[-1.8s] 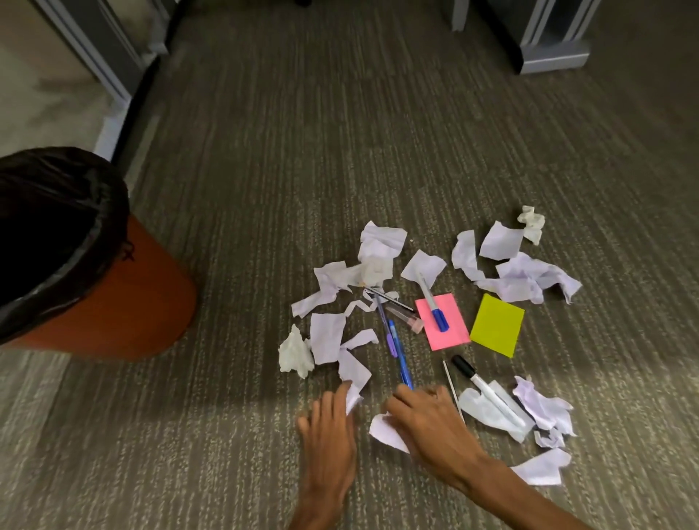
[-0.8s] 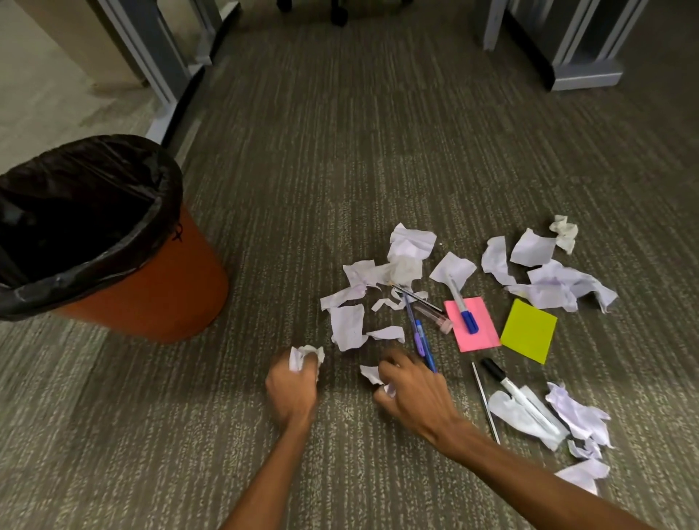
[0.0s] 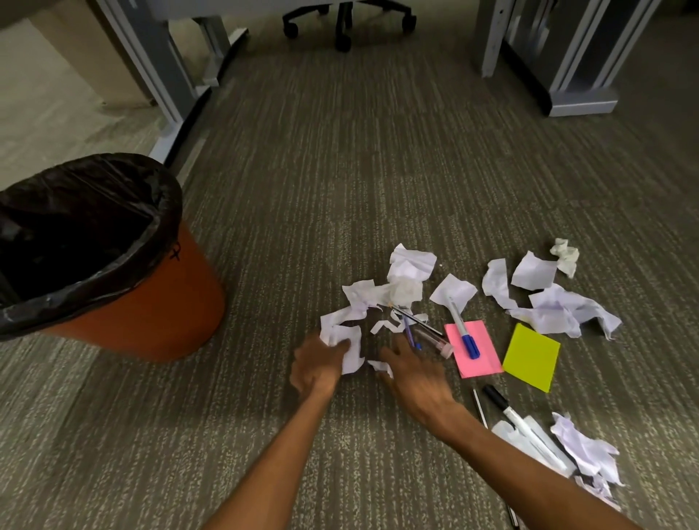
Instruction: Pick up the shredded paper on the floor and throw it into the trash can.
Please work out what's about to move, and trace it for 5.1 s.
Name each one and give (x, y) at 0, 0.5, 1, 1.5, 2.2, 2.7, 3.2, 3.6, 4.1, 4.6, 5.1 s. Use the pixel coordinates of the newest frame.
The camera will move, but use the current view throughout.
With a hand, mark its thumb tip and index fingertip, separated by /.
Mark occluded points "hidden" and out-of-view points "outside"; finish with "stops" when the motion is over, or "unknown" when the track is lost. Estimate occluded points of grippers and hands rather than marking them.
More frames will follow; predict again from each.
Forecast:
crumpled white tissue and paper scraps: (313, 343) (321, 319) (91, 206) hidden hidden hidden hidden hidden hidden hidden hidden
bunch of white paper scraps: (380, 367) (373, 356) (148, 214) hidden hidden hidden hidden hidden hidden hidden hidden
bunch of white paper scraps: (341, 317) (341, 317) (341, 317) (341, 317) (341, 317) (341, 317) (341, 317) (341, 317) (354, 316) (348, 319) (322, 299)
left hand: (347, 335)/(323, 344) (325, 298)/(326, 318) (88, 180)/(89, 182) outside (323, 285)/(315, 266) (343, 363)/(337, 344) (315, 335)/(330, 337) (349, 316)/(333, 304) (364, 319)/(347, 306) (351, 315)/(349, 304) (321, 304)/(323, 296)
right hand: (379, 369)/(383, 353) (357, 317)/(351, 307) (119, 169)/(119, 185) (72, 123)/(111, 169) (360, 263)/(359, 253) (394, 331)/(381, 320) (413, 301)/(398, 303) (409, 274)/(405, 269) (397, 308)/(405, 281) (416, 322)/(419, 307) (410, 279)/(426, 307)

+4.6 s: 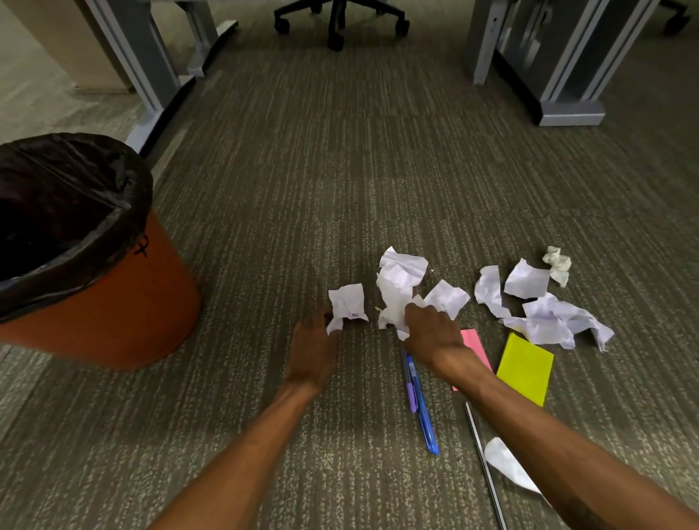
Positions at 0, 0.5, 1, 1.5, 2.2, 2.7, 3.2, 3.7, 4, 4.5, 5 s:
bunch of white paper scraps: (334, 325) (307, 303) (346, 302) (339, 291) (369, 279) (362, 270) (309, 214) (49, 178) hidden hidden hidden
white tissue and paper scraps: (394, 305) (398, 302) (385, 300) (446, 293) (458, 294) (465, 286) (363, 230) outside hidden hidden hidden
left hand: (338, 321)/(335, 309) (306, 309)/(308, 299) (370, 319)/(336, 290) (350, 300)/(341, 282) (404, 276)/(377, 285) (379, 275)/(375, 273) (290, 208)/(302, 207) outside outside (182, 177)/(166, 128) (402, 259)/(399, 216)
right hand: (407, 330)/(411, 313) (403, 284)/(419, 315) (383, 312)/(395, 299) (459, 290)/(447, 277) (444, 297)/(457, 292) (461, 289)/(470, 282) (365, 221)/(359, 221) outside/(9, 81) outside/(25, 122) (185, 156)/(198, 135) (431, 240)/(435, 208)

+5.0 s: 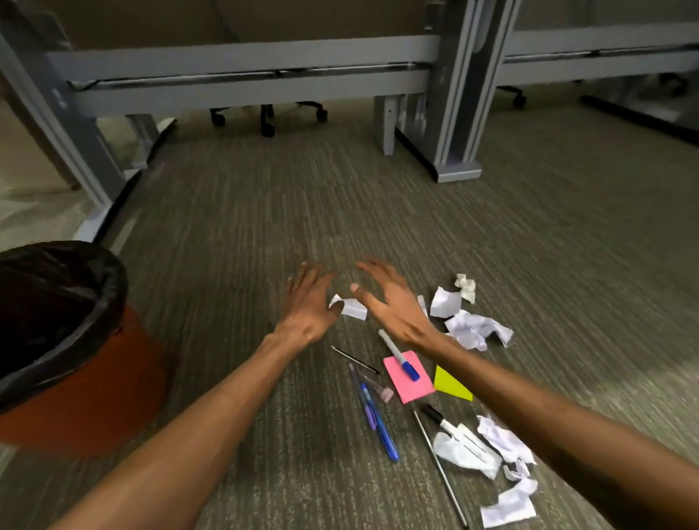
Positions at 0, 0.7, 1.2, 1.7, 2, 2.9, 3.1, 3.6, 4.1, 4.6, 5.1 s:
white tissue and paper scraps: (465, 451) (465, 451) (472, 457) (457, 416) (459, 437) (491, 447) (457, 420) (437, 415) (410, 362) (278, 291) outside
bunch of white paper scraps: (506, 440) (506, 440) (493, 432) (538, 422) (544, 428) (561, 443) (547, 452) (533, 466) (474, 391) (335, 294) (64, 279)
left hand: (340, 302)/(334, 270) (478, 435)/(471, 425) (478, 460)/(474, 442) (462, 415)/(456, 417) (480, 435)/(477, 450) (487, 453)/(505, 434) (484, 424)/(473, 428) (456, 417)/(451, 436) (429, 349)/(421, 357) (289, 257)/(291, 275) outside
right hand: (355, 285)/(356, 262) (498, 405)/(496, 374) (493, 442)/(484, 411) (547, 409)/(541, 423) (561, 430)/(547, 433) (542, 440)/(542, 435) (523, 451)/(521, 438) (515, 460)/(522, 465) (457, 367)/(454, 369) (316, 276)/(316, 275) (34, 258)/(38, 262)

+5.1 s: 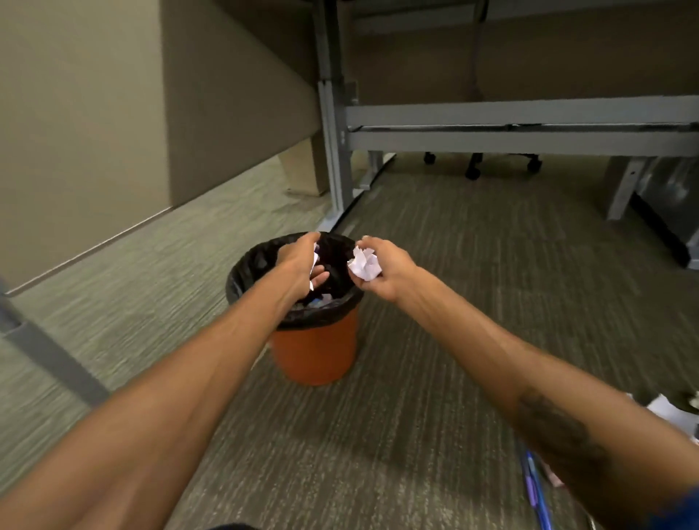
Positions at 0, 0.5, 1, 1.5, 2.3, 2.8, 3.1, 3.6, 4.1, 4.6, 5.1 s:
bunch of white paper scraps: (625, 415) (625, 415) (625, 415) (625, 415) (625, 415) (627, 418) (611, 395) (541, 350) (538, 372) (574, 371) (640, 425)
left hand: (319, 236)/(321, 247) (282, 238)/(297, 255) (444, 299)/(444, 271) (570, 374)/(566, 346) (605, 418)/(636, 411) (623, 421)/(618, 422) (612, 388)/(602, 384) (553, 356)/(539, 352) (551, 379)/(524, 363) (576, 378)/(584, 375) (666, 431)/(642, 435)
right hand: (354, 246)/(353, 249) (346, 233)/(335, 246) (478, 277)/(470, 282) (661, 398)/(652, 383) (661, 463)/(668, 440) (651, 454)/(647, 441) outside/(692, 429) outside outside outside outside

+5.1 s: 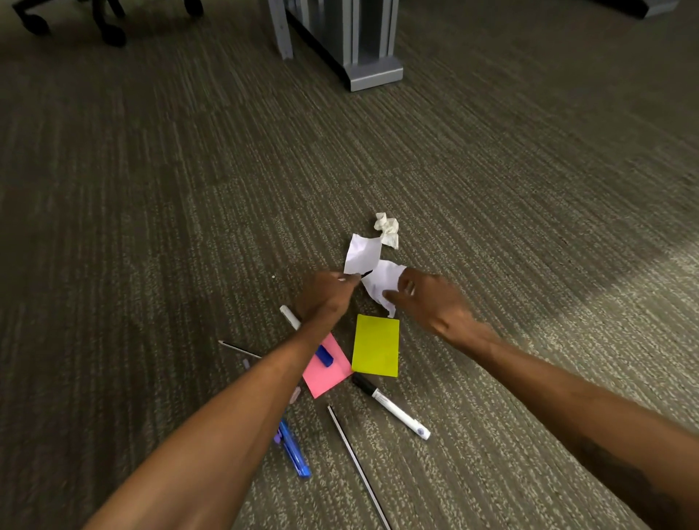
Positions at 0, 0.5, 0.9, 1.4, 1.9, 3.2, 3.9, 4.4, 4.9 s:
bunch of white paper scraps: (343, 279) (375, 281) (347, 287) (319, 253) (359, 250) (155, 251) outside hidden hidden
bunch of white paper scraps: (415, 293) (400, 298) (407, 285) hidden hidden (212, 253) outside outside hidden
left hand: (358, 275)/(349, 286) (375, 281)/(369, 288) (345, 285)/(341, 284) (327, 255)/(314, 245) (356, 261)/(359, 226) (178, 254)/(160, 242) outside outside outside
right hand: (387, 290)/(402, 292) (392, 302)/(396, 295) (405, 289)/(394, 281) (406, 244)/(397, 218) (384, 246)/(376, 209) (191, 235)/(199, 230) outside outside outside

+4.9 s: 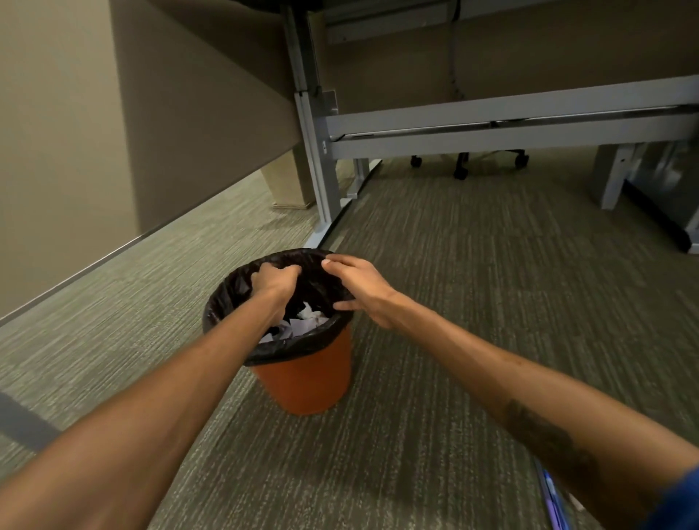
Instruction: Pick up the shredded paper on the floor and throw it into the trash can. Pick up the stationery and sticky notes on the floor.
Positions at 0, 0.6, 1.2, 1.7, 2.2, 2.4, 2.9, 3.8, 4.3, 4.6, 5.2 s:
white marker with blue cap: (611, 464) (611, 464) (611, 464) (611, 464) (611, 464) (610, 462) (595, 464) (546, 490) (539, 500) (536, 472) (542, 448)
left hand: (300, 265)/(281, 272) (439, 282)/(418, 246) (555, 385)/(537, 343) (589, 457)/(586, 424) (598, 471)/(629, 475) (609, 468)/(640, 474) (620, 474)/(635, 471) (564, 511)/(579, 503) (551, 518)/(574, 511) (564, 494)/(568, 478) (539, 447)/(555, 443)
right hand: (325, 262)/(326, 256) (445, 278)/(447, 258) (601, 377)/(601, 343) (662, 455)/(657, 419) outside/(692, 529) outside outside outside outside outside outside

